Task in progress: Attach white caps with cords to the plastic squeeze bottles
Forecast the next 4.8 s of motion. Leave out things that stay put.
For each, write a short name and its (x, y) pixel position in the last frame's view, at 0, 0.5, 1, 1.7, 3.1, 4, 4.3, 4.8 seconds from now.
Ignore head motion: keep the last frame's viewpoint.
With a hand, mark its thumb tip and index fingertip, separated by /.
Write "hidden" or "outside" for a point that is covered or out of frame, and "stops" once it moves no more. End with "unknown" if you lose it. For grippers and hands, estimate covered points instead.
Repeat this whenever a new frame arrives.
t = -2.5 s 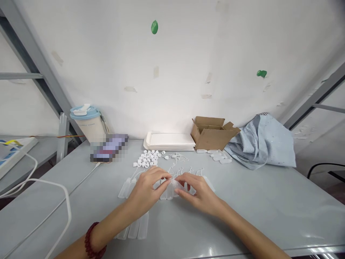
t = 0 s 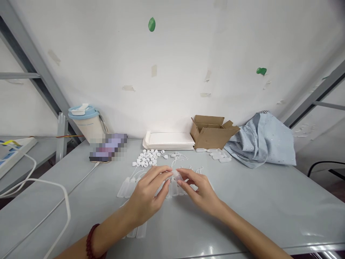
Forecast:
translucent plastic squeeze bottle: (177, 177) (178, 182) (176, 187) (153, 226) (150, 224) stops
white cap with cord: (174, 170) (177, 170) (176, 177) (161, 207) (153, 208) stops
white cap with cord: hidden hidden hidden hidden hidden (175, 158) (170, 159) (156, 167)
left hand: (167, 180)/(177, 175) (176, 190)/(179, 175) (173, 193)/(179, 180) (141, 238)/(158, 222) (154, 175)/(156, 178) (171, 166)/(170, 169) (168, 162)/(167, 166) (154, 167)/(154, 171)
right hand: (181, 181)/(175, 172) (180, 179)/(177, 173) (177, 183)/(176, 178) (185, 171)/(184, 170) (199, 156)/(199, 157) (215, 155)/(211, 154) (215, 155)/(212, 153) (221, 155)/(216, 154)

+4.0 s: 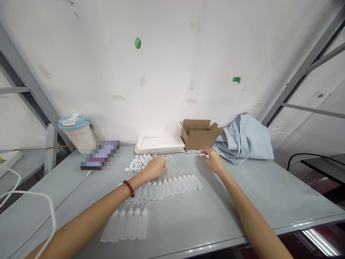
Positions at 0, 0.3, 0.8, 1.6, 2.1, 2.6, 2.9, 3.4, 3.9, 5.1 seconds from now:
translucent plastic squeeze bottle: (191, 152) (191, 152) (191, 152) (192, 154) (190, 154) (179, 160) (172, 170) (173, 170) (170, 173) (171, 180)
white cap with cord: (166, 161) (161, 162) (147, 170) (150, 170) (152, 168) (156, 170) (160, 172) (160, 172) (161, 173) (165, 179)
left hand: (162, 169)/(162, 171) (159, 165)/(158, 169) (145, 171)/(145, 175) (147, 172)/(149, 176) (149, 171)/(153, 171) (153, 171)/(153, 176) (157, 174)/(156, 180) (154, 172)/(152, 181) (157, 172)/(157, 180) (164, 179)/(162, 180)
right hand: (203, 156)/(200, 155) (204, 155)/(201, 154) (209, 155)/(205, 154) (201, 159)/(190, 153) (199, 158)/(190, 155) (186, 164)/(186, 164) (178, 173)/(179, 174) (177, 174)/(179, 173) (175, 178)/(178, 176) (171, 185)/(173, 184)

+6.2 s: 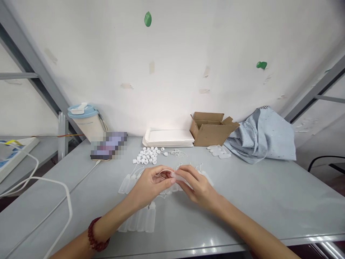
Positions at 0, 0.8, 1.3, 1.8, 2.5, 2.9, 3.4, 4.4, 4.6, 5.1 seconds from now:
translucent plastic squeeze bottle: (179, 178) (178, 178) (179, 182) (179, 184) (177, 207) (173, 224) (166, 221) (161, 218) stops
white cap with cord: (172, 174) (176, 167) (179, 170) (179, 173) (177, 193) hidden hidden hidden hidden hidden
left hand: (176, 179)/(176, 176) (176, 182)/(177, 170) (177, 189)/(182, 172) (177, 191)/(182, 173) (175, 221)/(182, 200) (172, 243)/(179, 221) (161, 239)/(160, 221) (156, 237)/(159, 215) (156, 235)/(160, 215) (176, 243)/(166, 212)
right hand: (181, 181)/(173, 174) (181, 173)/(175, 172) (181, 171)/(171, 171) (181, 172)/(171, 177) (182, 193)/(182, 201) (191, 212)/(191, 221) (189, 203)/(190, 211) (180, 225)/(161, 206) (180, 226)/(161, 207) (180, 227)/(164, 217)

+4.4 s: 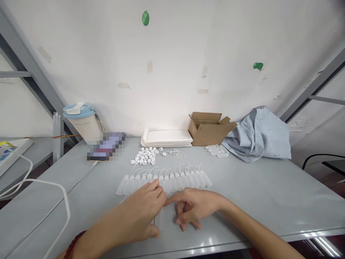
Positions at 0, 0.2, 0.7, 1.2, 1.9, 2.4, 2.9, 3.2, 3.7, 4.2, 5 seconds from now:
translucent plastic squeeze bottle: hidden hidden hidden hidden hidden hidden (221, 150) (219, 156) (212, 152) (182, 162) (179, 170)
white cap with cord: hidden hidden hidden hidden (178, 148) (159, 155) (167, 164) (167, 162) (167, 166) (170, 165) (171, 168)
left hand: (155, 238)/(158, 215) (155, 236)/(159, 215) (175, 243)/(165, 212) (172, 161)/(172, 164) (175, 149)/(177, 152) (161, 157)/(161, 160) (164, 166)/(166, 171) (164, 166)/(165, 170) (165, 168)/(166, 172) (169, 166)/(169, 170) (173, 167)/(171, 173)
right hand: (179, 225)/(160, 206) (179, 226)/(160, 207) (179, 227)/(163, 217) (187, 182)/(182, 183) (207, 154)/(202, 154) (216, 152)/(212, 153) (222, 154)/(221, 155) (219, 154)/(218, 159) (213, 148)/(211, 150) (185, 170)/(188, 172) (184, 177)/(186, 181)

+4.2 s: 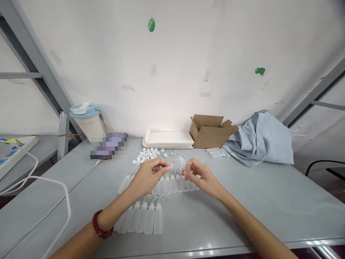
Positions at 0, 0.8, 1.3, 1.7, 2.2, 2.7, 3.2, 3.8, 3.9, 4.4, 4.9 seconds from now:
translucent plastic squeeze bottle: (183, 164) (179, 171) (180, 173) (181, 175) (182, 178) (183, 182) (182, 182) (181, 182) (181, 181) (178, 190) (172, 223)
white cap with cord: (171, 166) (172, 169) (174, 171) (175, 173) (178, 174) (178, 176) (179, 173) (180, 171) (180, 170) (178, 178) hidden
left hand: (170, 167)/(169, 171) (173, 169)/(172, 174) (175, 169)/(173, 173) (176, 172)/(176, 174) (177, 177)/(178, 177) (177, 178)/(184, 177) (168, 172)/(174, 161) (182, 191)/(185, 176) (182, 189)/(184, 175) (178, 200)/(183, 185) (171, 243)/(178, 217)
right hand: (186, 171)/(189, 173) (184, 178)/(187, 182) (184, 179)/(186, 184) (185, 181)/(188, 185) (180, 183)/(188, 185) (183, 176)/(181, 175) (182, 180)/(175, 176) (181, 176)/(174, 171) (181, 177)/(174, 171) (178, 186)/(175, 184) (186, 167)/(185, 183)

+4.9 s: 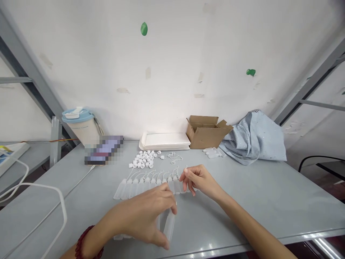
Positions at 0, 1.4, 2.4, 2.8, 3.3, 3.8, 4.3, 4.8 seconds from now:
white cap with cord: hidden hidden hidden (177, 158) (172, 156) (160, 162) (160, 168) (162, 170)
left hand: (169, 246)/(175, 219) (160, 242)/(163, 220) (160, 167)/(163, 171) (167, 162)/(172, 166) (167, 162)/(170, 168) (158, 167)/(160, 170) (157, 171)/(160, 173) (159, 173)/(162, 175)
right hand: (182, 169)/(181, 185) (179, 174)/(179, 185) (195, 151)/(196, 161) (207, 146)/(208, 154) (219, 150)/(216, 151) (222, 154)/(218, 150) (217, 156)/(216, 152) (211, 155)/(211, 151)

